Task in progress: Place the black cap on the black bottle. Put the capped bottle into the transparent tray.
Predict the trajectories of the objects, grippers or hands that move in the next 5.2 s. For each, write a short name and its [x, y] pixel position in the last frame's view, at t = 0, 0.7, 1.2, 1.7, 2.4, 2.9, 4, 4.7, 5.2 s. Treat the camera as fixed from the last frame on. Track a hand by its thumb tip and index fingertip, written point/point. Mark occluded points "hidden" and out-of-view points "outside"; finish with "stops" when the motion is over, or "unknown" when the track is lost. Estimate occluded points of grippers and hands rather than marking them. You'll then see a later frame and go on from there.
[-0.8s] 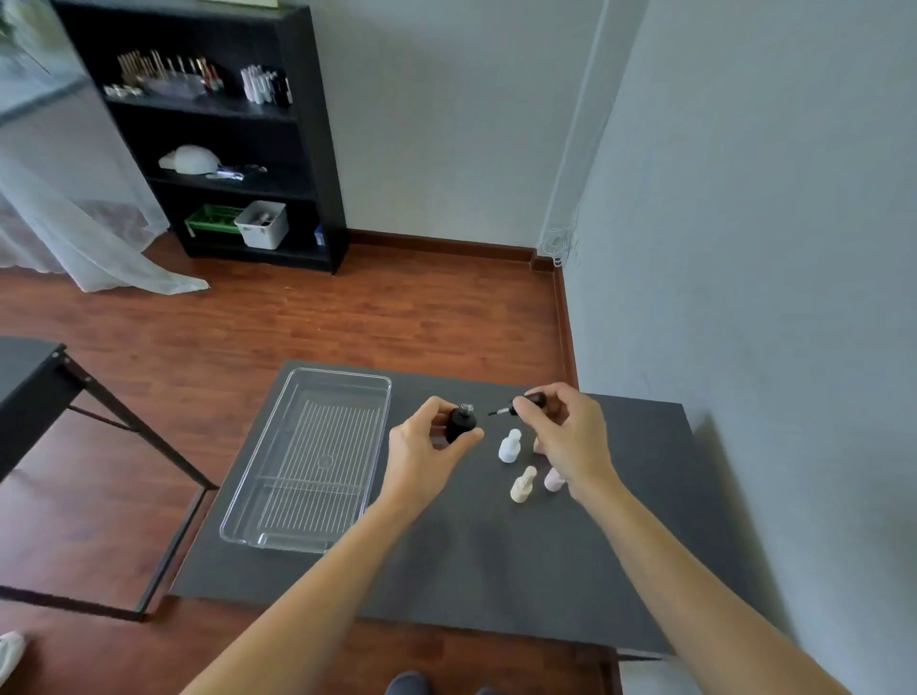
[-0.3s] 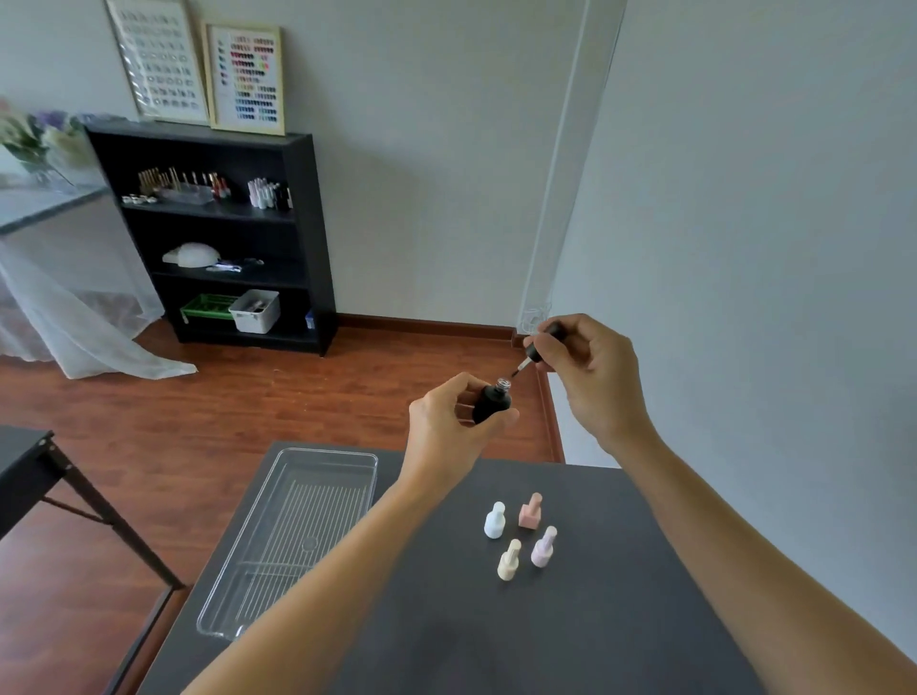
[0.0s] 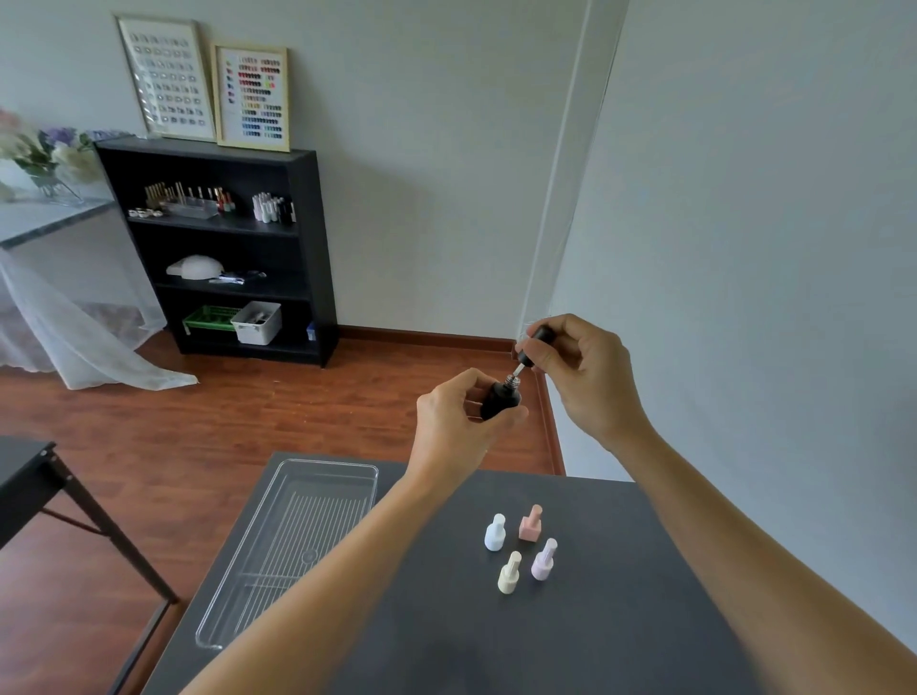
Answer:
black nail polish bottle: [499, 400] [510, 398] [525, 399] [533, 413] [546, 413] [551, 414] [590, 524] [486, 492] [363, 478]
black brush cap: [537, 344] [528, 365] [547, 368] [559, 384] [572, 382] [577, 382] [615, 494] [508, 462] [372, 450]
cream nail polish bottle: [509, 575] [509, 575] [509, 575] [509, 575] [509, 575] [509, 575] [520, 568] [443, 520] [332, 473]
left hand: [524, 409]/[512, 399] [537, 403]/[522, 395] [552, 405]/[536, 398] [563, 422]/[544, 411] [577, 419]/[561, 411] [581, 419]/[564, 410] [517, 567]/[520, 541] [437, 514]/[433, 510] [325, 473]/[326, 471]
right hand: [527, 342]/[530, 343] [520, 355]/[517, 328] [523, 357]/[534, 348] [535, 369]/[554, 385] [560, 379]/[562, 376] [564, 377]/[581, 379] [604, 494]/[606, 492] [498, 471]/[500, 462] [368, 463]/[372, 452]

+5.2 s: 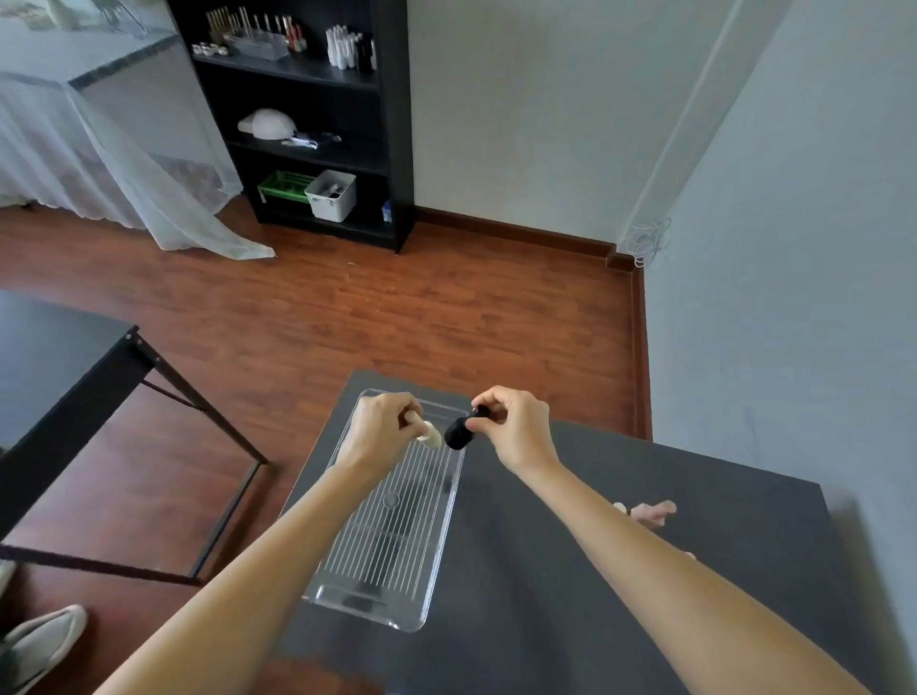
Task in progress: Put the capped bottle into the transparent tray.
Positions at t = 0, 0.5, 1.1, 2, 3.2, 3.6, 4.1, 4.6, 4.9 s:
black brush cap: [479, 414] [462, 418] stops
white nail polish bottle: [620, 509] [620, 509] [620, 509] [604, 526] [389, 426] [397, 414] stops
pale lilac nail polish bottle: [669, 566] [669, 566] [669, 566] [661, 574] [418, 430] [417, 422] stops
left hand: [416, 426]/[417, 425] [419, 411]/[429, 414] [469, 422]/[474, 386] [591, 518]/[599, 510] [382, 424]/[386, 422] [390, 409]/[396, 404] [393, 407]/[398, 401] [409, 520]/[403, 500] [425, 536]/[408, 534]
right hand: [468, 424]/[474, 410] [465, 431]/[457, 420] [530, 439]/[525, 419] [691, 582]/[673, 583] [421, 420]/[419, 413] [416, 414]/[419, 412] [420, 410]/[421, 392] [584, 477]/[580, 463] [666, 520]/[657, 503]

